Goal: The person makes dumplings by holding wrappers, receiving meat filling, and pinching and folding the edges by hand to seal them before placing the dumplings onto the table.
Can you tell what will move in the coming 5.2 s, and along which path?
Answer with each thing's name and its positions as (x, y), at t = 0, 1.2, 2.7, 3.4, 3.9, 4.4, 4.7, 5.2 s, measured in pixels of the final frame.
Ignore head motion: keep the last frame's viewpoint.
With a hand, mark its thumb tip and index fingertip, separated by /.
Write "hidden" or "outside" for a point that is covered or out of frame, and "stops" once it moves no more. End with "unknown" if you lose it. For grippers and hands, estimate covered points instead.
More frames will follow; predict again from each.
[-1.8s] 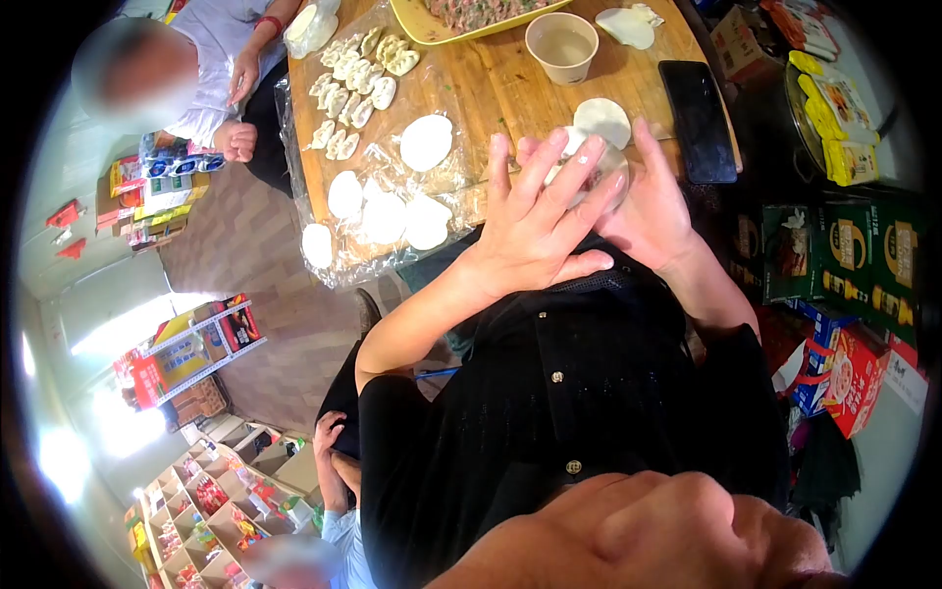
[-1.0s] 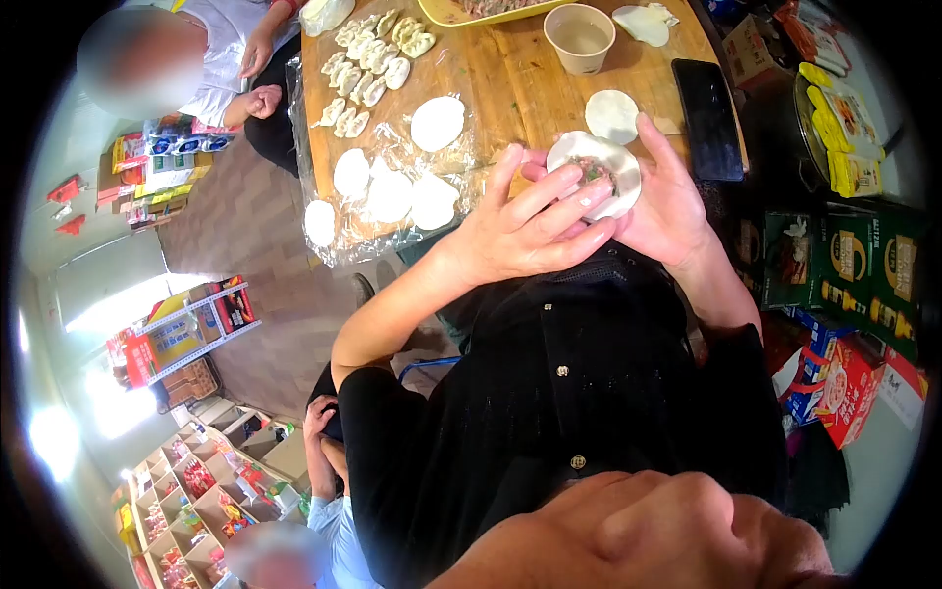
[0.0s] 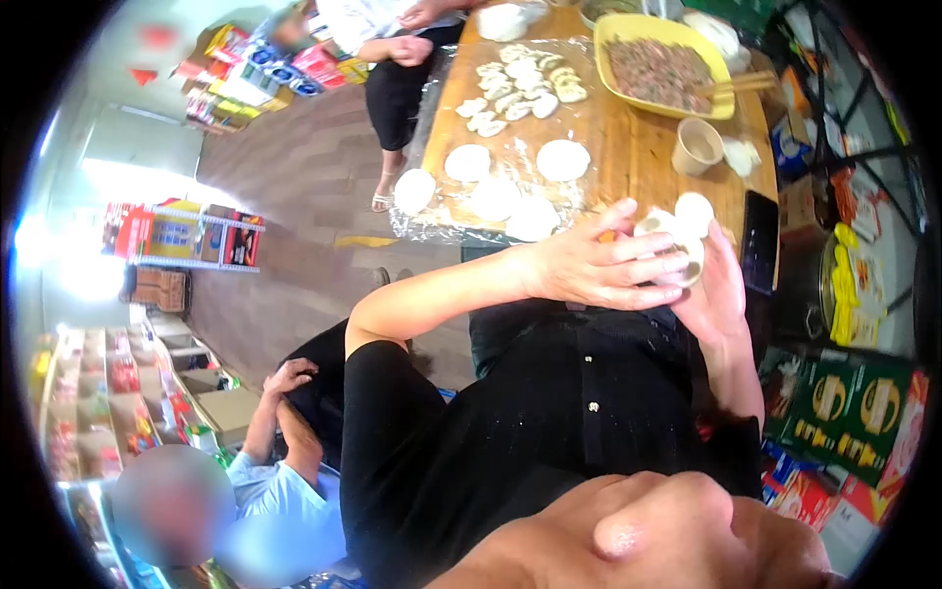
white dumpling with meat filling: (670, 250) (635, 273) (621, 243) (544, 224) (528, 220) (521, 228) (522, 233) (513, 226)
left hand: (637, 286)/(669, 295) (617, 260)/(619, 208) (616, 243)/(626, 192) (559, 226)/(531, 160) (536, 232)/(501, 171) (533, 234)/(497, 177) (521, 235)/(499, 184) (505, 233)/(513, 225)
right hand: (718, 219)/(658, 211) (616, 303)/(600, 235) (616, 257)/(610, 237) (577, 226)/(570, 207) (560, 219)/(546, 212) (540, 234)/(539, 226) (538, 237)/(539, 225) (538, 226)/(541, 177)

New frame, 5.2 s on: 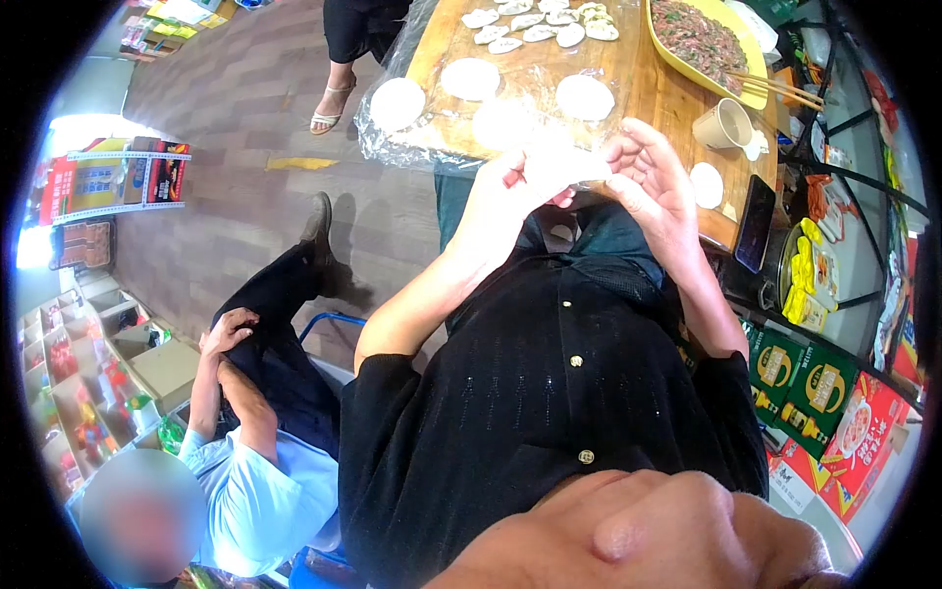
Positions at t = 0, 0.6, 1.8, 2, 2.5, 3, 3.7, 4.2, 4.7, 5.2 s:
white dumpling with meat filling: (571, 169) (572, 175) (571, 191) (572, 193) (567, 192) (574, 196) (574, 201) (576, 200) (570, 194) (569, 211)
left hand: (558, 176)/(564, 167) (577, 186)/(579, 162) (569, 196)/(567, 183) (569, 198)/(567, 182) (561, 198)/(554, 153) (570, 204)/(566, 148) (570, 197)/(544, 135) (567, 199)/(541, 135) (567, 204)/(542, 137) (564, 207)/(536, 140)
right hand: (608, 178)/(619, 122) (598, 185)/(612, 131) (584, 197)/(602, 150) (578, 203)/(596, 154) (581, 197)/(612, 136) (587, 210)/(620, 145) (578, 209)/(608, 153) (587, 203)/(613, 145) (582, 204)/(602, 144) (573, 215)/(590, 159)

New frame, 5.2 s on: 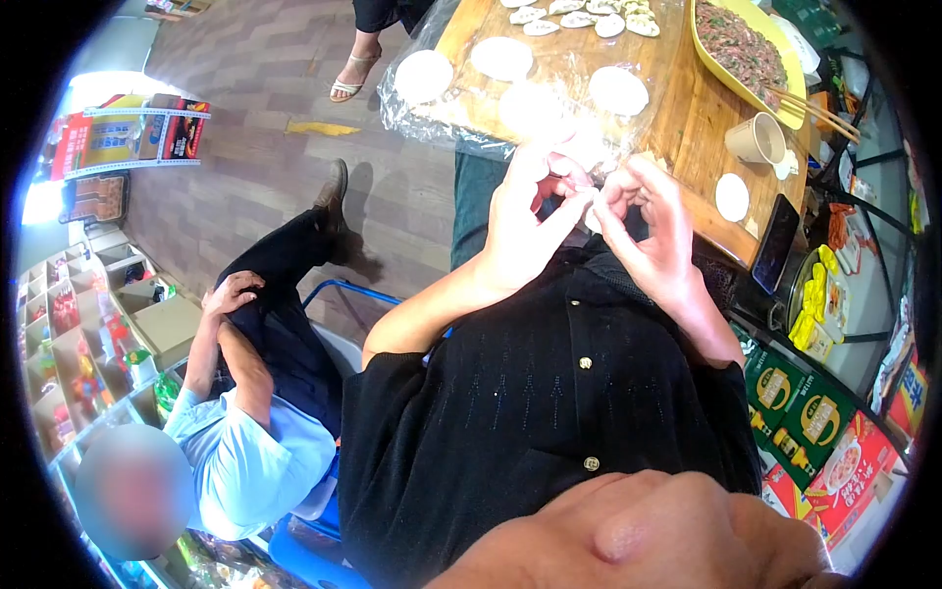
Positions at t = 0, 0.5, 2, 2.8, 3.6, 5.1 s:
white dumpling with meat filling: (593, 206) (591, 213) (617, 160) (640, 155) (597, 67) (586, 35)
left hand: (588, 201)/(566, 128) (583, 205)/(560, 134) (613, 163)/(646, 123) (636, 157)/(670, 146) (614, 76)/(630, 58) (589, 34)/(612, 0)
right hand: (596, 211)/(622, 155) (596, 219)/(615, 157) (632, 177)/(627, 143) (644, 153)/(638, 129) (673, 128)/(673, 92) (674, 149)/(669, 136)

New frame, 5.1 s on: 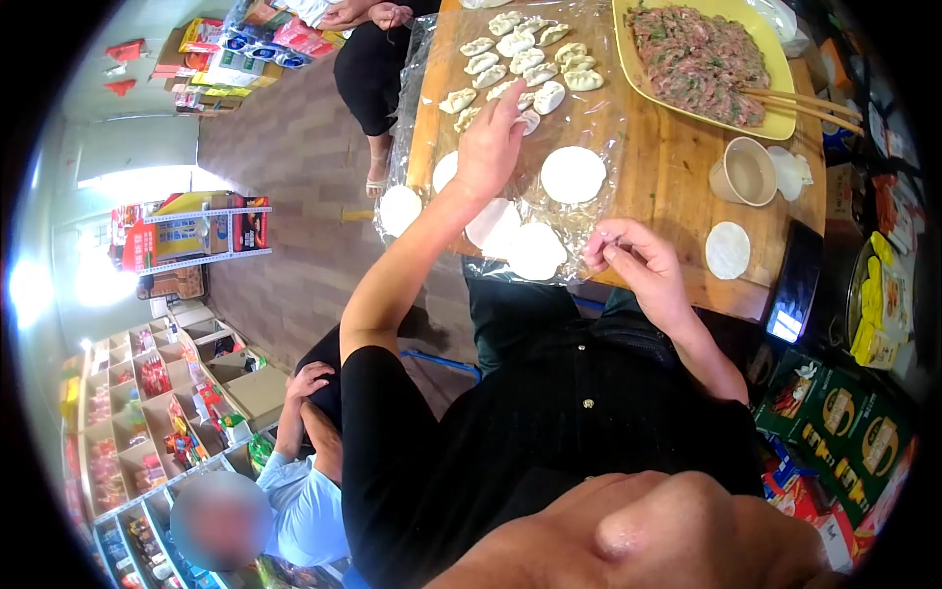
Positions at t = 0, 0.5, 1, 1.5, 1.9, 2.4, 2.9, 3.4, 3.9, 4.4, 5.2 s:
round white dumpling wrapper: (573, 174) (573, 174) (573, 174) (573, 174) (573, 174) (568, 189) (586, 302) (573, 339) (592, 326) (589, 343) (605, 301)
pair of wooden chopsticks: (802, 103) (802, 103) (802, 103) (802, 103) (802, 103) (802, 103) (802, 103) (802, 103) (802, 103) (793, 87) (770, 86)
left hand: (519, 127)/(520, 84) (521, 125)/(520, 83) (531, 130)/(537, 88) (531, 133)/(533, 93) (561, 172)/(572, 136) (569, 176)/(582, 140) (602, 300)/(618, 273) (551, 338)/(558, 284) (573, 320)/(604, 294) (561, 332)/(606, 306) (577, 284)/(626, 274)
right hand: (608, 250)/(597, 239) (606, 244)/(594, 236) (605, 249)/(593, 239) (607, 249)/(593, 238) (592, 275)/(578, 271) (632, 293)/(622, 277) (602, 296)/(595, 260) (574, 346)/(573, 333) (711, 259)/(713, 225) (780, 73)/(772, 65) (781, 73)/(768, 65)

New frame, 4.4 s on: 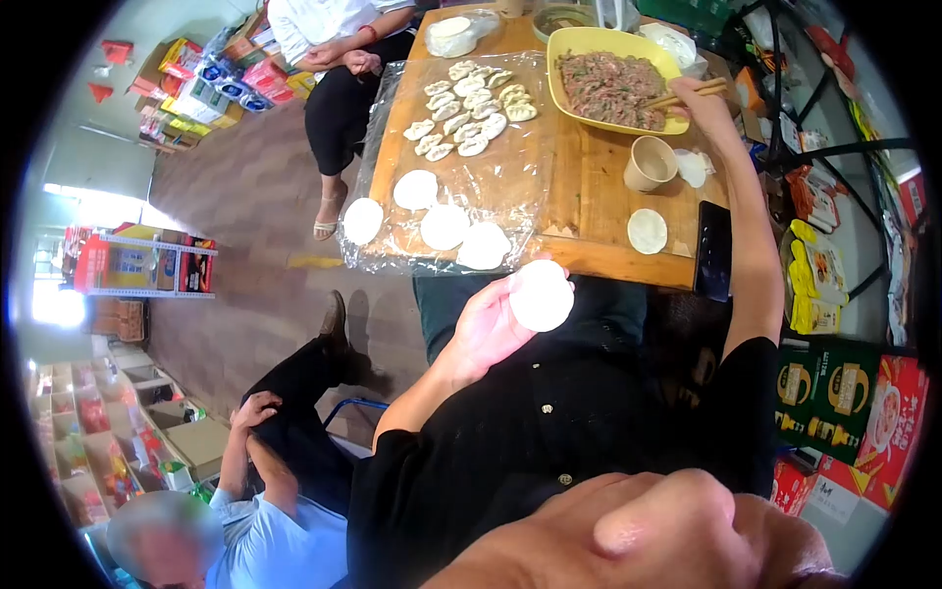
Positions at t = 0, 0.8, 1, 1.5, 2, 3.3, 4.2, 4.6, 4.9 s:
round white dumpling wrapper: (540, 294) (549, 262) (558, 250) (563, 236) (564, 242) (563, 268) (559, 241) stops
pair of wooden chopsticks: (686, 94) (664, 95) (691, 95) (644, 84) (630, 80) (674, 91) (650, 93) (669, 98) (658, 98)
left hand: (516, 279)/(551, 261) (525, 243)/(563, 242) (541, 227)/(575, 233) (546, 212)/(577, 220) (548, 217)/(580, 226) (548, 247)/(580, 250) (537, 219)/(567, 225) stops
right hand: (674, 85)/(669, 82) (671, 82)/(663, 80) (707, 79)/(697, 78) (632, 77)/(630, 75) (623, 73)/(620, 70) (680, 80)/(670, 77) (657, 76)/(645, 78) (669, 80)/(662, 81) (662, 82)/(653, 85)

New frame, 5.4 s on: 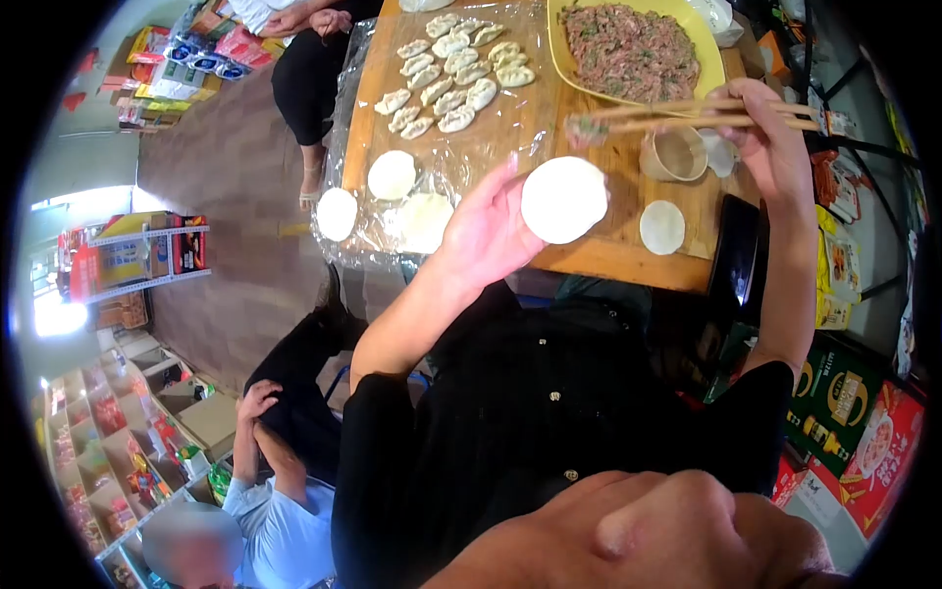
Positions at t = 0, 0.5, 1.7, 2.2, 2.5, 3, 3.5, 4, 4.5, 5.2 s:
round white dumpling wrapper: (564, 199) hidden (549, 250) (532, 262) (537, 270) (524, 299) (567, 318) (596, 304) (669, 326) (679, 293)
pair of wooden chopsticks: (696, 116) (691, 225) (676, 202) (766, 79) (735, 70) (739, 93) stops
small lump of minced meat filling: (584, 131) (558, 258) (543, 251) (531, 259) (536, 267) (522, 293) (570, 313) (600, 302) (672, 326) (680, 291)
right hand: (754, 97)/(725, 84) (741, 194)/(710, 156) (737, 154)/(710, 149) (792, 61)/(775, 48) (737, 52)/(728, 46) (770, 164)/(769, 132) (614, 256)/(547, 269) (628, 279)/(586, 276) (705, 315)/(658, 292) (727, 270)/(676, 250)

